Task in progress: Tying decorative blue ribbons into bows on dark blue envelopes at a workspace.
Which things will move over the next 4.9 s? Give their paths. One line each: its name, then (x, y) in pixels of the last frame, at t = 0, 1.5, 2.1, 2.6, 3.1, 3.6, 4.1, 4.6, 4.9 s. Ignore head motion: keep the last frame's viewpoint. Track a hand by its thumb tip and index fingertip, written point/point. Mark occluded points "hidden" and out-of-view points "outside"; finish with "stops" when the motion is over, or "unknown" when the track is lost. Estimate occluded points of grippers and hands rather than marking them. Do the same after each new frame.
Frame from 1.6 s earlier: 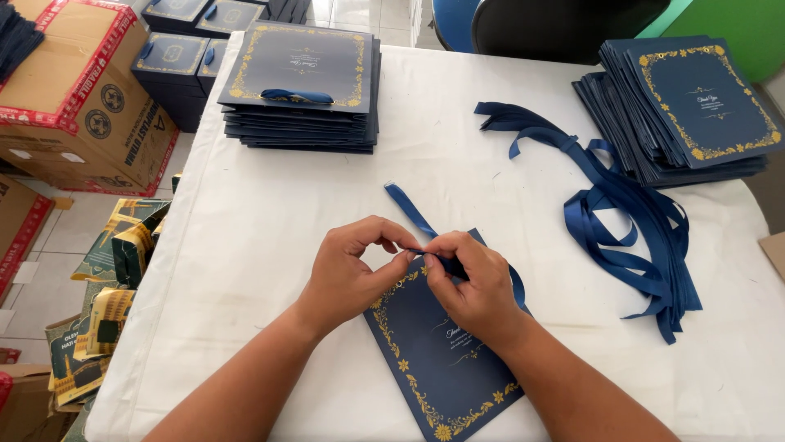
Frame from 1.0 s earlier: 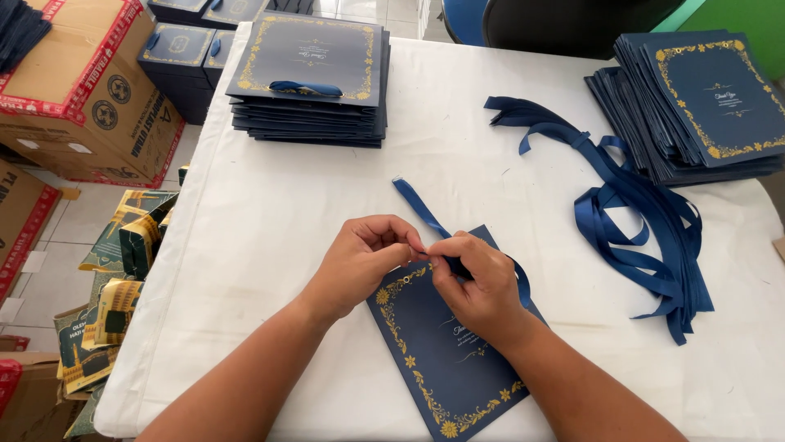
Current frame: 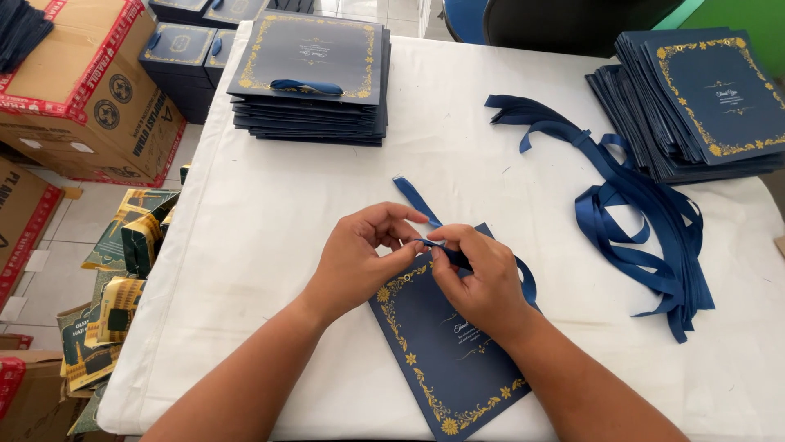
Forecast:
navy paper gift bag with gold border: (457, 328) (457, 328) (457, 328) (457, 328) (460, 327) (460, 323) (458, 316) (458, 331) (450, 347)
blue satin ribbon: (455, 255) (450, 249) (455, 248) (448, 251) (460, 256) (464, 254) (469, 246) (420, 283) (428, 299)
left hand: (423, 247)/(427, 226) (420, 233)/(425, 247) (426, 245)/(426, 243) (418, 249)/(419, 250) (401, 273)/(398, 271) (410, 265)/(408, 271) (400, 264)/(411, 273) (359, 211)/(364, 201) (346, 190)/(331, 146)
right hand: (438, 244)/(431, 238) (431, 242)/(427, 239) (431, 243)/(436, 247) (430, 246)/(429, 244) (426, 259)/(434, 264) (421, 271)/(429, 276) (421, 275)/(428, 277) (397, 301)/(413, 255) (438, 248)/(432, 227)

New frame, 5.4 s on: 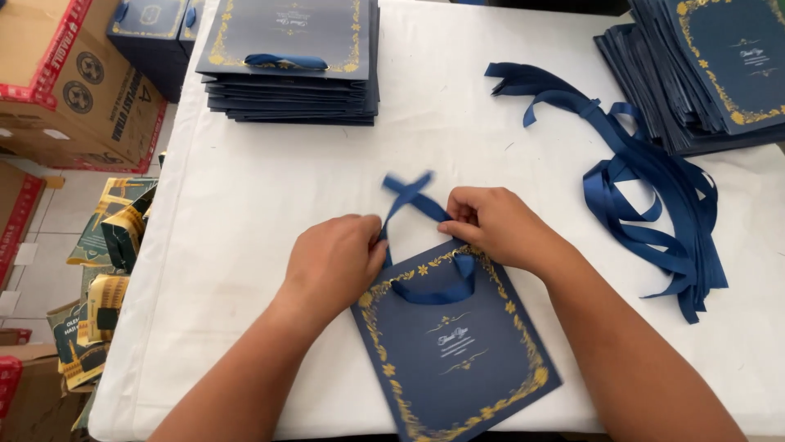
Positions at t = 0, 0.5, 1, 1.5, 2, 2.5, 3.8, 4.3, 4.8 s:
navy paper gift bag with gold border: (454, 341) (421, 352) stops
blue satin ribbon: (429, 255) (423, 233) (421, 229) (420, 231) (421, 245) (409, 234) (418, 217) stops
left hand: (383, 240)/(365, 255) (385, 199)/(370, 208) (382, 223)/(368, 236) (393, 214)/(377, 193) (376, 199)/(376, 193) (387, 152)/(383, 143) (419, 176)/(420, 180) (426, 181)/(425, 177) (420, 173)/(422, 169)
right hand: (449, 228)/(456, 228) (453, 189)/(464, 202) (450, 225)/(458, 232) (443, 200)/(455, 204) (443, 207)/(450, 203) (429, 174)/(426, 185) (422, 195)/(430, 200) (420, 185)/(416, 180) (419, 185)/(413, 174)

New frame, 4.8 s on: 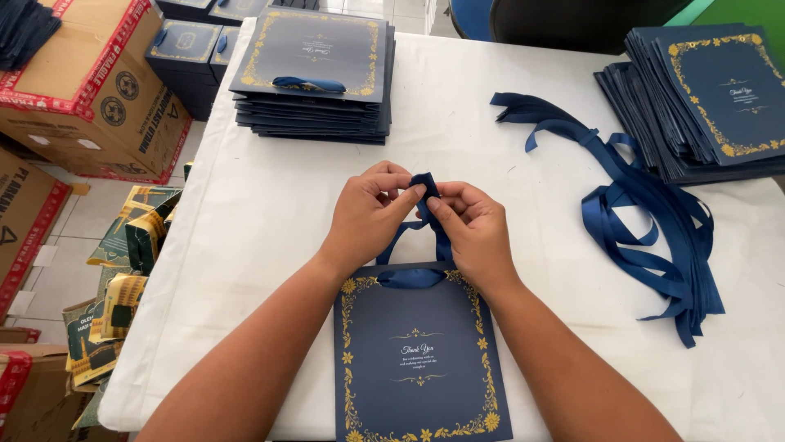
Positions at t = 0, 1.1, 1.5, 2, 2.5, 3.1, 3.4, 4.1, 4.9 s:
navy paper gift bag with gold border: (418, 354) (418, 354) (418, 354) (418, 354) (418, 354) (415, 326) (432, 289) (436, 301) (412, 306)
blue satin ribbon: (424, 225) (432, 236) (432, 236) (418, 236) (415, 228) (409, 211) (425, 200) (429, 226) (414, 216)
left hand: (427, 187)/(428, 184) (435, 206)/(440, 186) (434, 197)/(444, 189) (412, 171)/(429, 172) (395, 159)/(408, 154) (388, 156)/(403, 151) (403, 163)/(420, 160) (420, 224)/(413, 146) (417, 214)/(409, 121)
right hand: (425, 198)/(420, 188) (429, 199)/(428, 206) (422, 202)/(423, 205) (406, 222)/(403, 225) (411, 226)/(415, 219) (429, 213)/(410, 232) (449, 195)/(437, 196) (427, 211)/(427, 219) (428, 214)/(427, 220)

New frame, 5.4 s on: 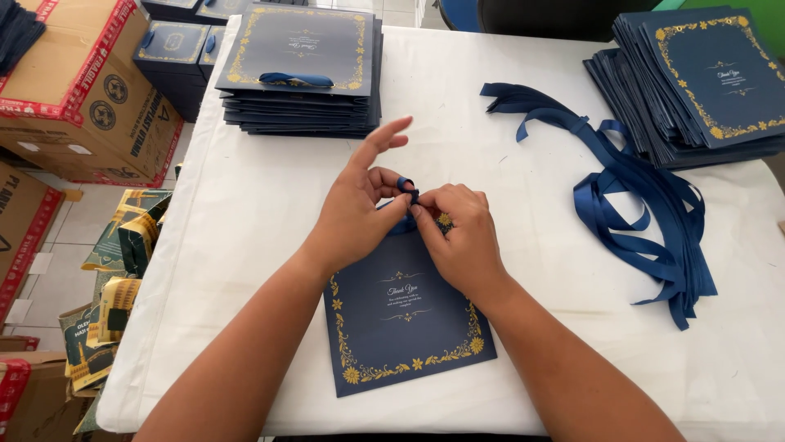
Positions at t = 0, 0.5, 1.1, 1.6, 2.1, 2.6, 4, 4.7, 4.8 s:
navy paper gift bag with gold border: (404, 296) (421, 310) stops
blue satin ribbon: (407, 206) (408, 206) (412, 204) (425, 207) (438, 205) (433, 213) (427, 225) stops
left hand: (405, 198)/(401, 118) (410, 194)/(429, 142) (407, 195)/(429, 140) (419, 201)/(436, 138) (417, 192)/(418, 125) (438, 194)/(432, 182) (418, 191)/(423, 184) stops
right hand: (414, 203)/(415, 212) (421, 204)/(414, 216) (417, 205)/(411, 208) (428, 196)/(444, 154) (443, 186)/(443, 177) (441, 193)/(439, 190) (433, 199)/(431, 193) (427, 201)/(418, 206) (435, 200)/(426, 207)

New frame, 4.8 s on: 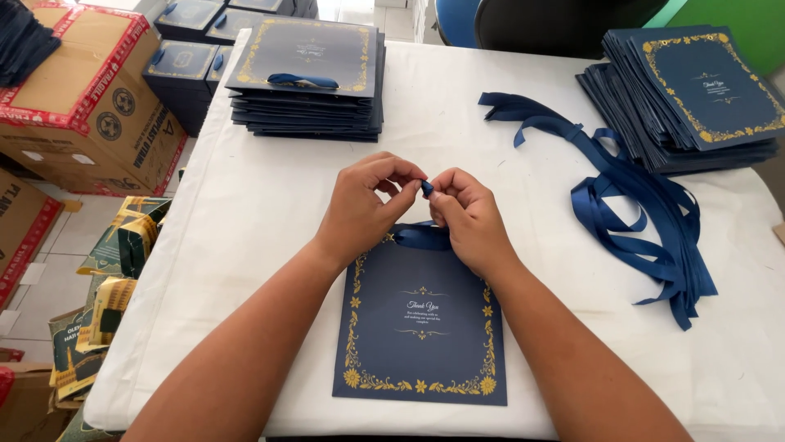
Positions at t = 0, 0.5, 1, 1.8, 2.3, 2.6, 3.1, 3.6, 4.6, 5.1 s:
navy paper gift bag with gold border: (422, 311) (422, 311) (422, 311) (422, 311) (422, 311) (422, 311) (422, 311) (438, 313) (488, 329) (489, 310)
blue satin ribbon: (426, 219) (426, 221) (427, 223) (421, 225) (422, 224) (422, 223) (435, 222) (440, 205) (503, 360) (514, 346)
left hand: (421, 183)/(423, 179) (419, 172)/(423, 175) (419, 174)/(424, 173) (418, 204)/(423, 195) (410, 203)/(413, 194) (406, 200)/(410, 190) (417, 207)/(415, 190) (392, 238)/(393, 234) (459, 418)/(426, 420) (455, 345)/(439, 314)
right hand: (435, 193)/(426, 200) (437, 188)/(424, 191) (435, 190)/(426, 198) (431, 197)/(423, 208) (430, 196)/(421, 208) (426, 194)/(419, 207) (442, 178)/(441, 179) (448, 173)/(448, 177) outside/(576, 391) (606, 389)/(617, 318)

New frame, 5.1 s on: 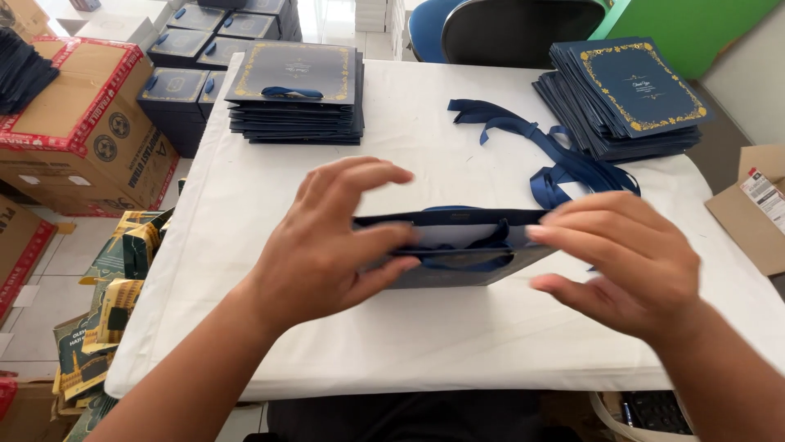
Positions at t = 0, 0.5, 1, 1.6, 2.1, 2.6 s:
navy paper gift bag with gold border: (451, 252) (471, 222) (474, 244) (452, 248) (456, 142) (303, 37)
blue satin ribbon: (464, 260) (456, 172) (424, 219) (394, 253) (413, 198) (296, 68)
left hand: (419, 261)/(407, 241) (407, 189)/(394, 200) (394, 224)/(367, 215) (416, 226)/(406, 191) (390, 143)/(368, 112) (430, 225)/(423, 231)
right hand: (531, 283)/(538, 234) (545, 277)/(533, 235) (554, 246)/(573, 283) (504, 287)/(542, 279) (500, 201)/(499, 184) (341, 46)/(372, 14)

